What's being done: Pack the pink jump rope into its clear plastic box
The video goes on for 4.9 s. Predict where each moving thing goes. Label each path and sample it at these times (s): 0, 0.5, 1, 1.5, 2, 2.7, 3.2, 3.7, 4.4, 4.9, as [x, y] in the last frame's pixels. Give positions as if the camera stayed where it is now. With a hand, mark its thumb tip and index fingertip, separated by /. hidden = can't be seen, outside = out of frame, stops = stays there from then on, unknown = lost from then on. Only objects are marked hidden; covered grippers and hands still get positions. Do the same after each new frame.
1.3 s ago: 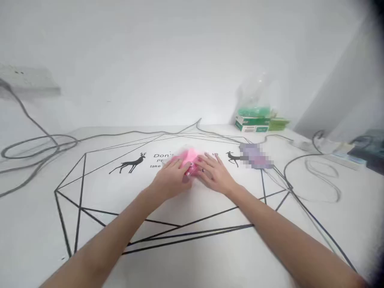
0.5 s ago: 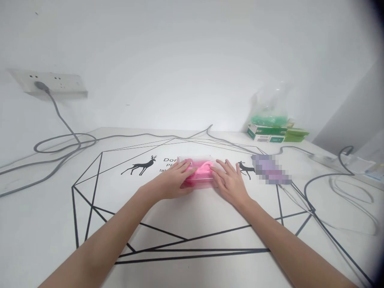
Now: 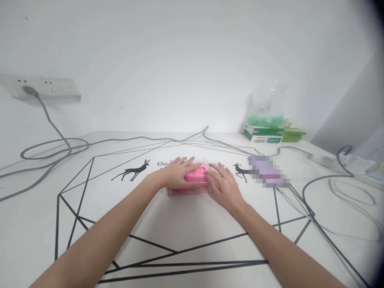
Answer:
clear plastic box: [190, 178] [188, 186] [186, 187] [187, 185] [185, 184] [186, 182] [186, 182] [186, 181] [185, 183] [182, 184]
pink jump rope: [194, 177] [192, 185] [192, 185] [192, 185] [187, 184] [188, 182] [189, 181] [189, 181] [188, 182] [186, 183]
left hand: [201, 186]/[201, 165] [194, 196]/[202, 172] [200, 193]/[208, 171] [204, 194]/[204, 188] [215, 201]/[206, 188] [204, 202]/[207, 188] [202, 206]/[206, 186] [203, 205]/[207, 185] [212, 212]/[210, 216] [219, 234]/[220, 214]
right hand: [210, 178]/[204, 174] [213, 180]/[208, 162] [211, 184]/[201, 170] [215, 186]/[206, 171] [209, 200]/[204, 173] [212, 186]/[209, 167] [210, 178]/[202, 160] [209, 178]/[202, 165] [208, 180]/[199, 175] [208, 181]/[199, 172]

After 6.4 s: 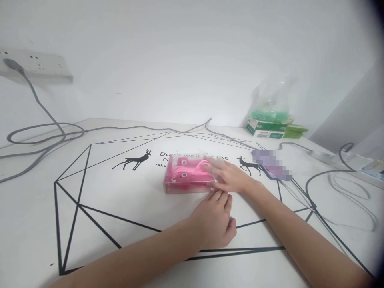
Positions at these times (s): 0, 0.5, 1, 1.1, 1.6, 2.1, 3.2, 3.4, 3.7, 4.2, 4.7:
pink jump rope: [191, 174] [191, 174] [191, 173] [191, 173] [192, 174] [192, 173] [198, 172] [198, 172] [200, 172] [202, 172] [203, 171]
right hand: [210, 183]/[200, 166] [205, 185]/[197, 166] [202, 188]/[197, 165] [203, 188]/[196, 167] [206, 184]/[199, 169] [202, 186]/[195, 165] [207, 183]/[197, 169] [206, 183]/[198, 170] [208, 183]/[205, 173] [207, 186]/[200, 165] [208, 184]/[200, 168]

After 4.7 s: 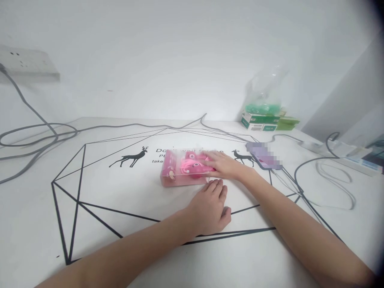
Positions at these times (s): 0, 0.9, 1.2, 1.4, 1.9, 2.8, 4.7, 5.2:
pink jump rope: [198, 165] [200, 165] [206, 165] [206, 165] [209, 166] [223, 160] [196, 142] [197, 144]
right hand: [204, 177]/[195, 162] [205, 177]/[199, 159] [211, 176]/[204, 160] [210, 178]/[203, 162] [212, 177]/[212, 167] [221, 171]/[218, 152] [210, 146]/[200, 137] [201, 153]/[201, 147]

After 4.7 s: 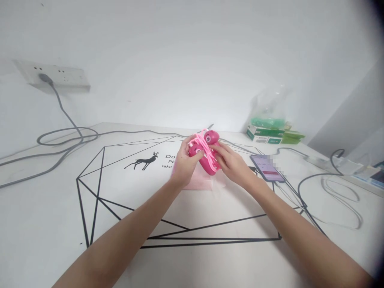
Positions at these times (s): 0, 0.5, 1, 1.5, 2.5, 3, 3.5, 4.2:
right hand: [217, 156]/[209, 146] [210, 161]/[209, 155] [216, 168]/[214, 159] [210, 167]/[209, 161] [210, 175]/[211, 166] [209, 174]/[205, 162] [206, 173]/[203, 163] [210, 171]/[207, 163]

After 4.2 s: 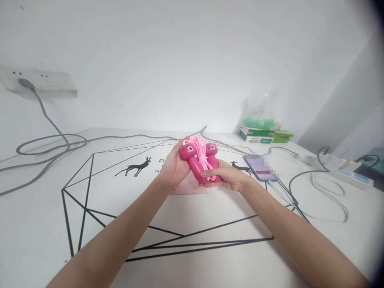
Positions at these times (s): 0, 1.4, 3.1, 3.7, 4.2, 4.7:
left hand: [183, 140]/[190, 137] [192, 150]/[189, 135] [175, 147]/[183, 142] [171, 147]/[183, 141] [197, 152]/[189, 140] [195, 149]/[188, 139]
right hand: [202, 175]/[199, 166] [214, 180]/[203, 174] [193, 182]/[190, 173] [202, 175]/[197, 174] [205, 172]/[197, 172] [208, 175]/[197, 169]

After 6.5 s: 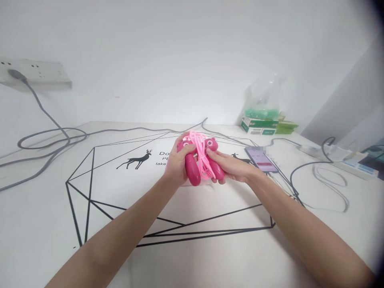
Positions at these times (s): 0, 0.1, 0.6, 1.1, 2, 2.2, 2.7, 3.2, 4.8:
pink jump rope: [200, 157] [199, 157] [192, 157] [187, 153] [188, 155] [188, 158] [192, 152] [197, 157] [199, 160]
left hand: [195, 145]/[190, 134] [193, 143]/[187, 134] [184, 145]/[177, 140] [177, 142]/[168, 139] [186, 144]/[171, 139] [186, 146]/[171, 142] [188, 143]/[175, 140] unknown
right hand: [205, 150]/[202, 162] [206, 146]/[203, 159] [205, 147]/[206, 164] [198, 150]/[196, 149] [199, 168]/[194, 154] [197, 164]/[193, 154] [200, 162]/[197, 149] [206, 163]/[200, 150] [218, 143]/[217, 146]

